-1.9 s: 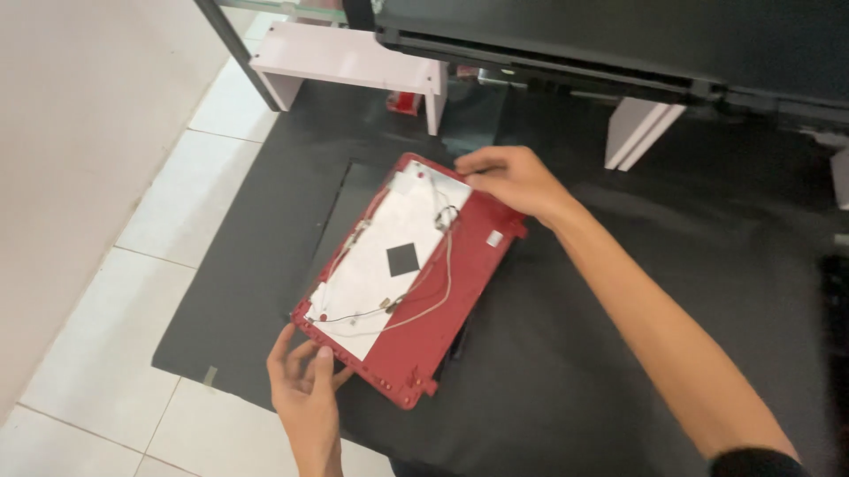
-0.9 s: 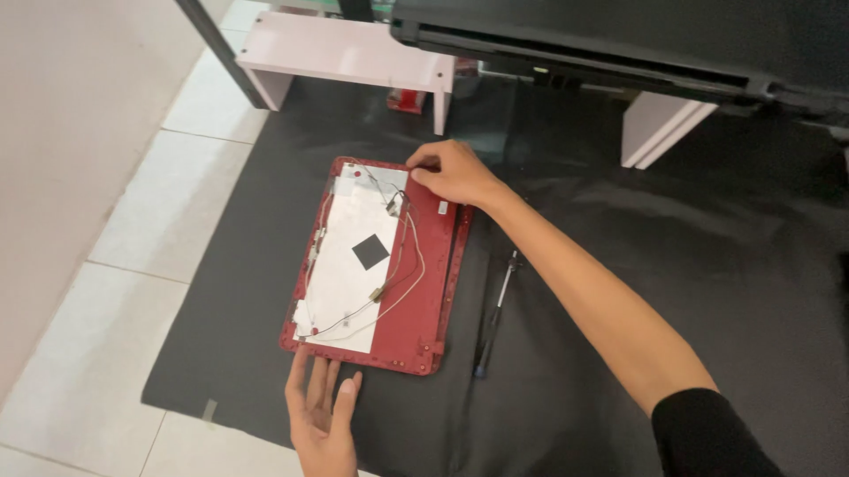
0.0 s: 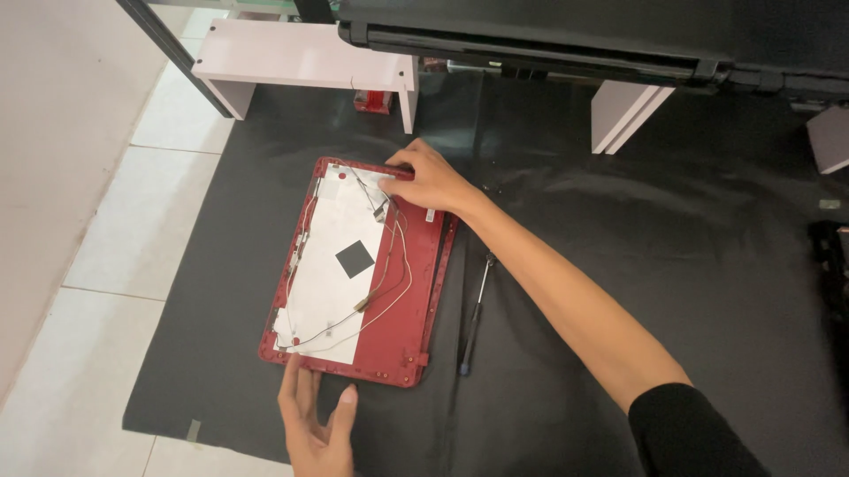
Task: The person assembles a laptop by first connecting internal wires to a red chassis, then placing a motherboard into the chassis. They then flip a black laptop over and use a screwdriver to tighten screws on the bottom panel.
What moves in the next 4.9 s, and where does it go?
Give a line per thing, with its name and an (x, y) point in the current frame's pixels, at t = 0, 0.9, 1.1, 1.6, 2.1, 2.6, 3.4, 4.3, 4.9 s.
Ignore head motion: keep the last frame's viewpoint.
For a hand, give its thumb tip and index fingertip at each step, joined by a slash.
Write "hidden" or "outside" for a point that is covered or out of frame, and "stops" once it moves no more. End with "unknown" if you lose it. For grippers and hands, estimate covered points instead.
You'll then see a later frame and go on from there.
red laptop lid cover with wires: (356, 272) (485, 287) stops
black laptop base chassis: (833, 305) (833, 305) (833, 305) (833, 305) (833, 305) (833, 305) outside outside (771, 337)
green motherboard: hidden outside outside outside outside outside outside (729, 339) (729, 339)
left hand: (347, 390)/(293, 359) (534, 351)/(526, 323) (768, 392)/(762, 358) outside outside outside outside outside (751, 291)/(742, 284)
right hand: (382, 186)/(390, 168) (829, 323)/(827, 291) outside outside outside outside outside outside outside

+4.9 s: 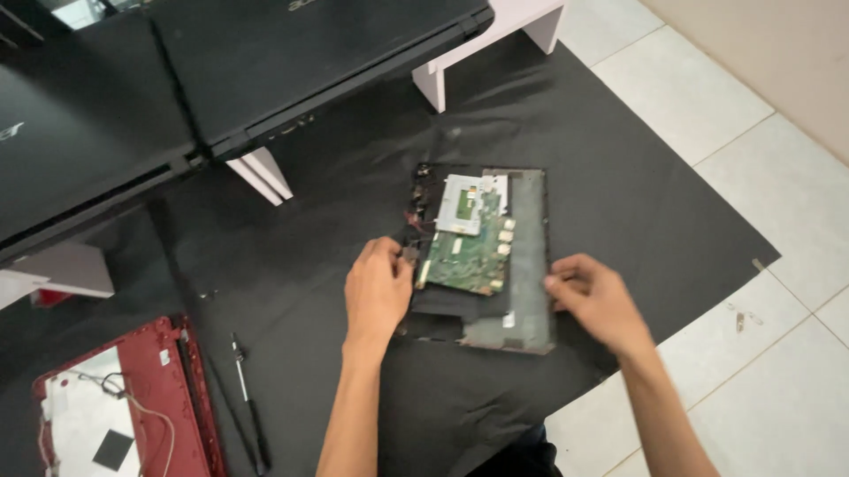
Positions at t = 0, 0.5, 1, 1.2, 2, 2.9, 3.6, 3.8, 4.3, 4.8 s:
black laptop base chassis: (478, 258) (411, 310) (400, 316) (397, 313) (392, 334) (375, 332) (374, 332) (372, 335) (367, 339) (364, 343)
silver touchpad module: (462, 204) (462, 204) (462, 204) (462, 204) (462, 204) (406, 266) (364, 313) stops
dark metal hinge brackets: (422, 192) (422, 192) (422, 192) (422, 192) (422, 192) (422, 192) (422, 192) (422, 192) (371, 256) (374, 246)
left hand: (402, 258)/(396, 256) (324, 296)/(325, 288) (303, 325)/(302, 315) (294, 359)/(275, 352) (309, 318)/(295, 310) (318, 375)/(287, 359) (313, 375)/(289, 355) stops
right hand: (550, 280)/(550, 273) (457, 376)/(467, 362) (461, 239)/(465, 224) (463, 248)/(467, 231) (442, 286)/(449, 262) (446, 260)/(465, 246) (413, 267)/(423, 248) (394, 254)/(400, 227) (363, 267)/(388, 238) (380, 256)/(384, 240)

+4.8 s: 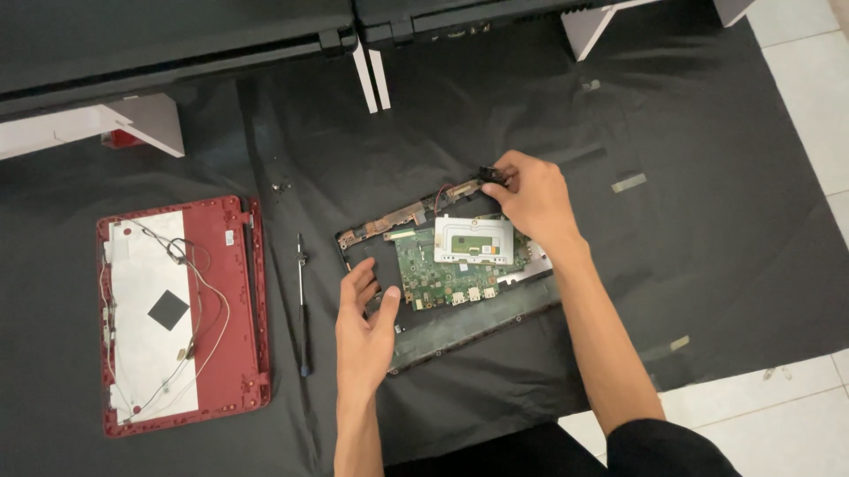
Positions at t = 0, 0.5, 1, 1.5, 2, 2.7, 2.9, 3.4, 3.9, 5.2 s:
red laptop lid cover with wires: (180, 315) (180, 315) (180, 315) (180, 315) (180, 315) (180, 315) (180, 315) (180, 315) (180, 315) (178, 337)
green motherboard: (454, 270) (454, 270) (449, 270) (446, 271) (443, 277) (383, 298) (285, 320) (142, 353) (465, 269) (465, 269)
dark metal hinge brackets: (491, 176) (456, 247) (402, 278) stops
left hand: (394, 289)/(371, 261) (394, 290)/(371, 261) (390, 288)/(367, 259) (380, 289)/(350, 256) (373, 291)/(343, 262) (305, 328)/(266, 306) (227, 378)/(169, 367) (159, 431)/(94, 460) (154, 471)/(136, 447) outside/(115, 442)
right hand: (487, 189)/(497, 174) (466, 252)/(467, 238) (507, 217)/(512, 200) (516, 230)/(530, 203) (507, 238)/(524, 212) (444, 244)/(461, 213) (343, 251)/(355, 208) (145, 263)/(171, 239) (158, 217)/(166, 197) (178, 223)/(221, 204)

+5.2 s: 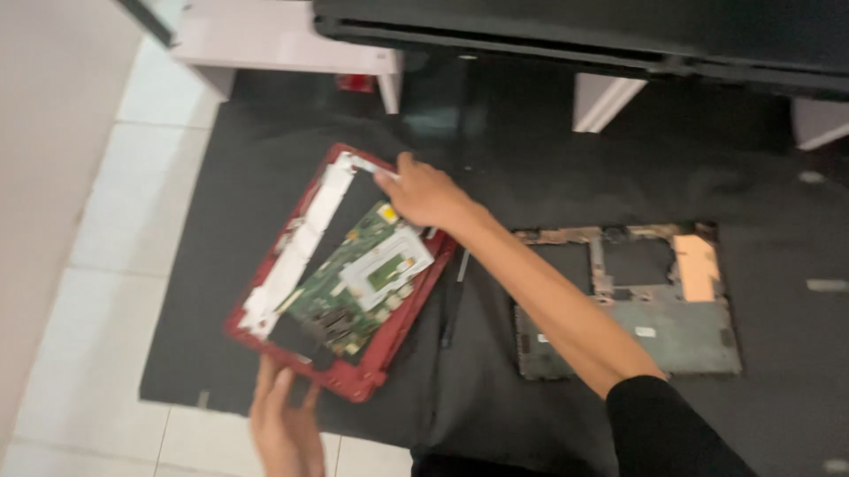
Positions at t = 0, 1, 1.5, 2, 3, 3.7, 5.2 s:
red laptop lid cover with wires: (345, 272) (603, 288) (598, 287) (581, 283) (724, 281) outside outside
left hand: (284, 376)/(272, 343) (541, 308)/(518, 274) (541, 303)/(520, 269) (531, 299)/(512, 276) (770, 199)/(738, 181) outside outside
right hand: (379, 174)/(407, 168) (773, 268)/(767, 264) (767, 272)/(761, 268) (753, 281)/(756, 267) outside outside outside

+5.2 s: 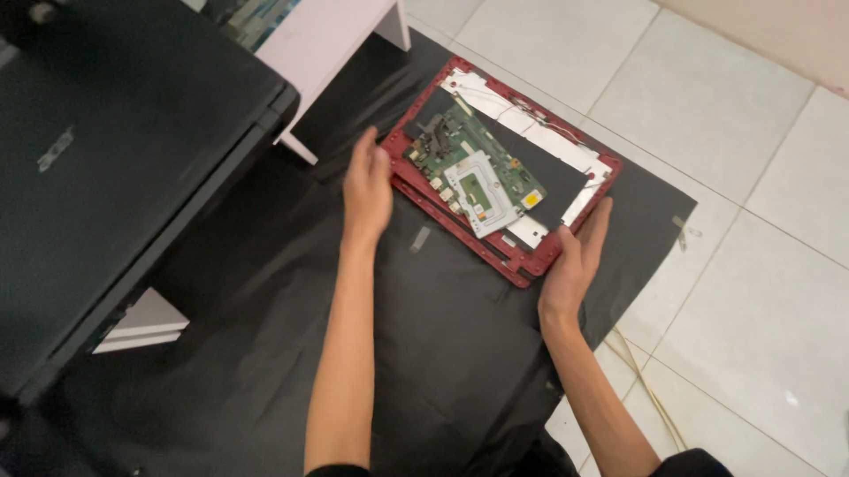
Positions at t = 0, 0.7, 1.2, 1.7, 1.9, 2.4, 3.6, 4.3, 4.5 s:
red laptop lid cover with wires: (497, 170) (463, 228) stops
laptop screen with red bezel: (444, 223) (425, 265) stops
black Acer laptop: (100, 172) (100, 172) (100, 172) (100, 172) (100, 172) (100, 172) (100, 172) (82, 202) (112, 219)
left hand: (374, 147)/(370, 128) (370, 378)/(362, 333) outside outside outside outside outside/(27, 444) outside/(13, 387) outside/(29, 422)
right hand: (567, 229)/(604, 199) (401, 368)/(386, 335) outside outside outside outside (167, 268)/(161, 274) (193, 211)/(221, 194) (243, 243)/(253, 214)

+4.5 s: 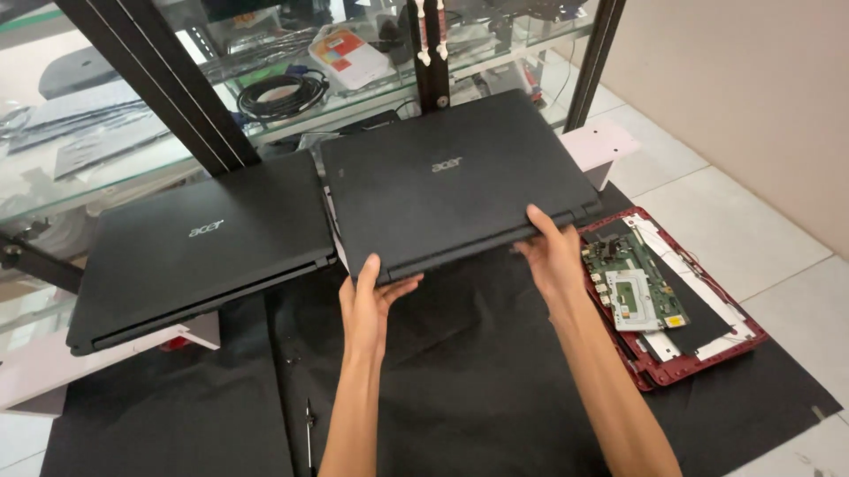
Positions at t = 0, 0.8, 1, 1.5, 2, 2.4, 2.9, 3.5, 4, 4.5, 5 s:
black Acer laptop: (454, 179) (457, 360) (476, 408) (457, 414) (446, 393) (440, 395) (439, 394) (441, 387) (445, 379) stops
left hand: (371, 256)/(393, 253) (365, 449)/(342, 421) (345, 434)/(349, 410) (328, 433)/(296, 404) (356, 411)/(330, 386) (360, 414)/(329, 387) (362, 413)/(333, 385) (358, 407)/(347, 378) (363, 402)/(354, 375) (360, 428)/(359, 408) (322, 473)/(312, 475)
right hand: (535, 209)/(533, 202) (563, 336)/(564, 307) (570, 324)/(558, 320) (573, 360)/(543, 316) (528, 352)/(527, 318) (524, 362)/(521, 324) (519, 357)/(517, 319) (510, 362)/(506, 319) (508, 350)/(508, 315) (515, 361)/(512, 332) (503, 364)/(500, 323)

